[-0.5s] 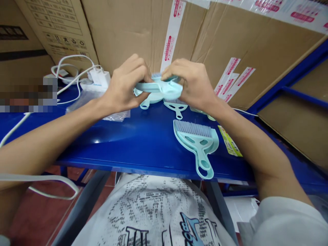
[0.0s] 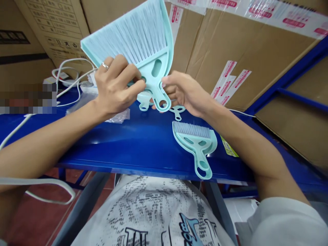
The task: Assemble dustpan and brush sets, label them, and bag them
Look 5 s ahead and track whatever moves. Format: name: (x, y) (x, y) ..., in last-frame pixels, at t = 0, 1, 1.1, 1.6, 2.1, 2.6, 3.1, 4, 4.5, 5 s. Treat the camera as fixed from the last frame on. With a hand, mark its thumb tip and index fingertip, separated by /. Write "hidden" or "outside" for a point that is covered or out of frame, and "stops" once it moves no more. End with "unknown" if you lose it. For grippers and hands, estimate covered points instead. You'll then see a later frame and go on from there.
mint dustpan and brush set: (139, 49) (158, 122) (157, 126) (152, 130) (152, 130) (153, 129) (153, 130) (150, 129) stops
left hand: (141, 80)/(134, 88) (153, 127)/(148, 123) (149, 134)/(147, 130) (143, 141)/(142, 138) (150, 142)/(152, 138) (147, 164)/(137, 161) (145, 163)/(144, 152) (156, 131)/(153, 131) (155, 131)/(153, 130) (148, 126)/(156, 129)

